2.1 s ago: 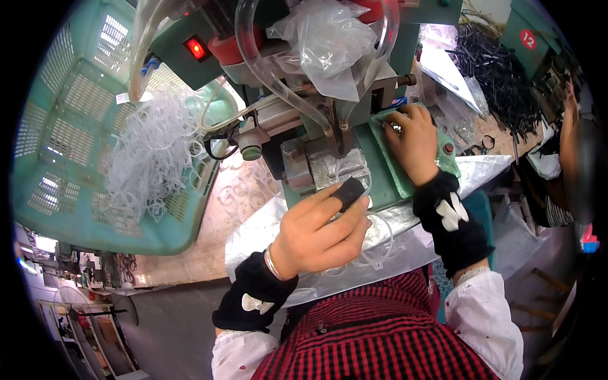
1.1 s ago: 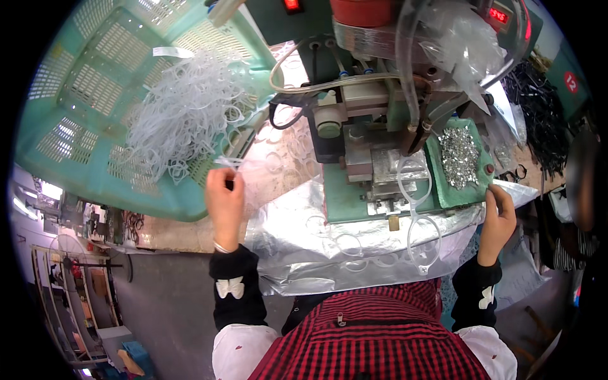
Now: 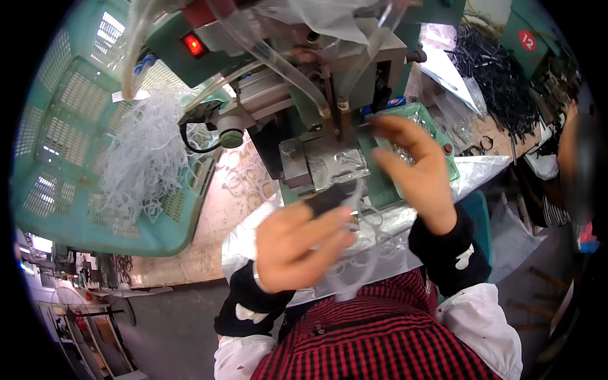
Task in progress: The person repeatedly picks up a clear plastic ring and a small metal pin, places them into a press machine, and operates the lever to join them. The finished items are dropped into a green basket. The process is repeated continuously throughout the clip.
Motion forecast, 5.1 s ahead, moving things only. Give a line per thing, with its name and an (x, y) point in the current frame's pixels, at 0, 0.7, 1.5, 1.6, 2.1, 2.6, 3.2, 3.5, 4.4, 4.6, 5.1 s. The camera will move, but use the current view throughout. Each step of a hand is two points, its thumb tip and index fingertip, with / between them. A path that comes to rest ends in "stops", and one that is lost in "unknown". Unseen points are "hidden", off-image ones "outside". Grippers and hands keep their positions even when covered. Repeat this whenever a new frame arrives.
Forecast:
clear plastic eyeglass frame: (357, 237) (360, 210) (360, 210) (360, 210) (360, 210) hidden hidden hidden hidden hidden hidden
clear plastic eyeglass frame: hidden hidden (206, 184) (218, 170) (212, 191) (368, 213) (361, 210) (361, 210) (361, 210) (361, 210) hidden
clear plastic eyeglass frame: hidden hidden hidden hidden hidden hidden hidden hidden (234, 189) (215, 192) (365, 206)
left hand: (341, 241)/(341, 235) (273, 272)/(263, 266) (205, 181)/(203, 183) (218, 174)/(216, 176) (199, 206)/(192, 193) (360, 223)/(365, 223) (313, 270)/(300, 253) (237, 171)/(238, 158) (234, 196)/(234, 196) (207, 210)/(198, 196) (362, 224)/(362, 221)
right hand: (383, 151)/(379, 119) (421, 152)/(420, 146) (420, 177)/(418, 166) (377, 151)/(374, 138) (351, 155)/(359, 117) (433, 146)/(439, 125) (424, 154)/(424, 147) (408, 136)/(408, 127) (356, 153)/(363, 124) (353, 153)/(358, 121) (429, 154)/(433, 135)

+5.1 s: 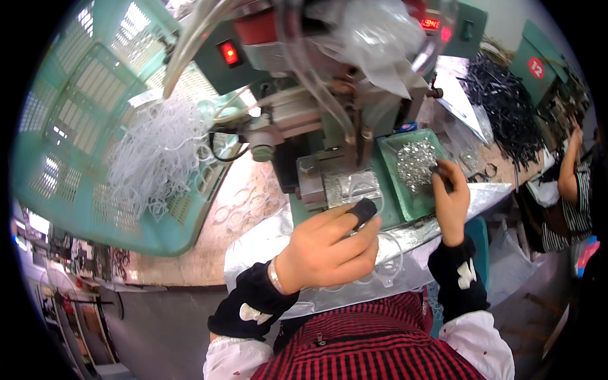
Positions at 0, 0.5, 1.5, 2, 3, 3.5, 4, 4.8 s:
clear plastic eyeglass frame: hidden hidden (216, 178) (243, 181) (369, 231) (369, 231) (369, 231) hidden
clear plastic eyeglass frame: hidden hidden hidden hidden hidden (229, 198) (243, 191) (307, 219)
left hand: (370, 243)/(370, 240) (261, 208)/(254, 199) (230, 194)/(228, 191) (247, 172)/(249, 154) (263, 210)/(261, 202) (226, 192)/(223, 202) (242, 179)/(253, 177) (316, 213)/(332, 209)
right hand: (435, 179)/(440, 161) (427, 174)/(428, 167) (417, 201)/(415, 188) (358, 177)/(367, 143) (429, 175)/(430, 172) (414, 168)/(415, 162) (399, 184)/(401, 170) (375, 192)/(378, 149)

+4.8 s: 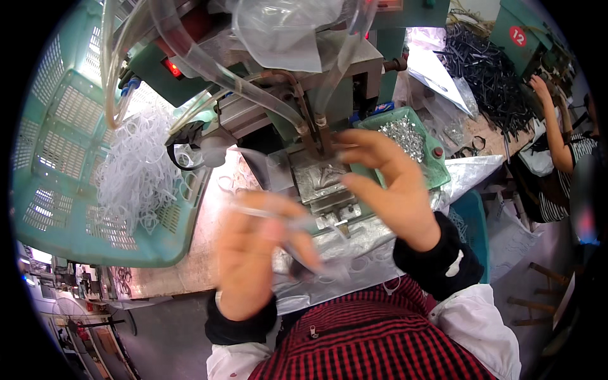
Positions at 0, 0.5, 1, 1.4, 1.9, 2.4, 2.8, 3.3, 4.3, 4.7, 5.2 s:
clear plastic eyeglass frame: (275, 218) (353, 217) (350, 220) (350, 220) (350, 220) hidden hidden hidden hidden hidden hidden
clear plastic eyeglass frame: hidden hidden hidden hidden hidden (245, 240) (345, 222) (343, 223) (343, 223) (343, 223) hidden
clear plastic eyeglass frame: hidden hidden hidden hidden hidden hidden hidden hidden (207, 173) (210, 200) (227, 224)
bunch of clear plastic eyeglass frames: hidden hidden (154, 154) (160, 154) (200, 176) (224, 172) stops
left hand: (273, 215)/(296, 207) (338, 221)/(358, 232) (230, 205)/(227, 200) (172, 153)/(155, 153) (214, 200)/(215, 187) (219, 221)/(246, 208) (338, 211)/(364, 216) (195, 250)/(192, 241) (207, 177)/(217, 182) (196, 208)/(195, 205) (237, 227)/(215, 220)
right hand: (347, 181)/(345, 135) (400, 156)/(404, 150) (406, 152)/(405, 146) (409, 154)/(408, 147) (342, 158)/(345, 132) (328, 173)/(333, 132) (408, 155)/(411, 146) (411, 145)/(413, 138) (352, 153)/(352, 128) (337, 164)/(342, 129) (324, 170)/(333, 128)

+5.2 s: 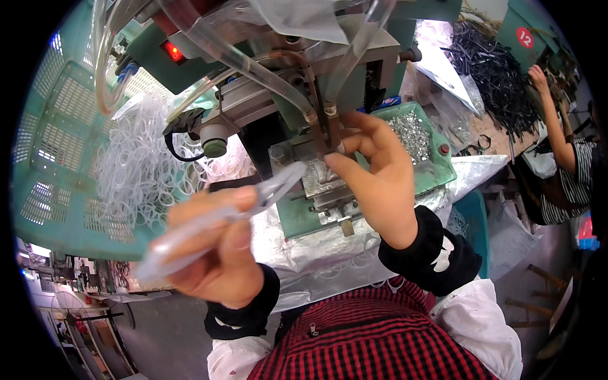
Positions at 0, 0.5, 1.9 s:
clear plastic eyeglass frame: (228, 217) (274, 215) (379, 197)
left hand: (240, 220)/(216, 212) (280, 209)/(284, 211) (173, 208)/(170, 209)
right hand: (332, 162)/(342, 119) (348, 184)/(350, 127) (414, 143)/(415, 136)

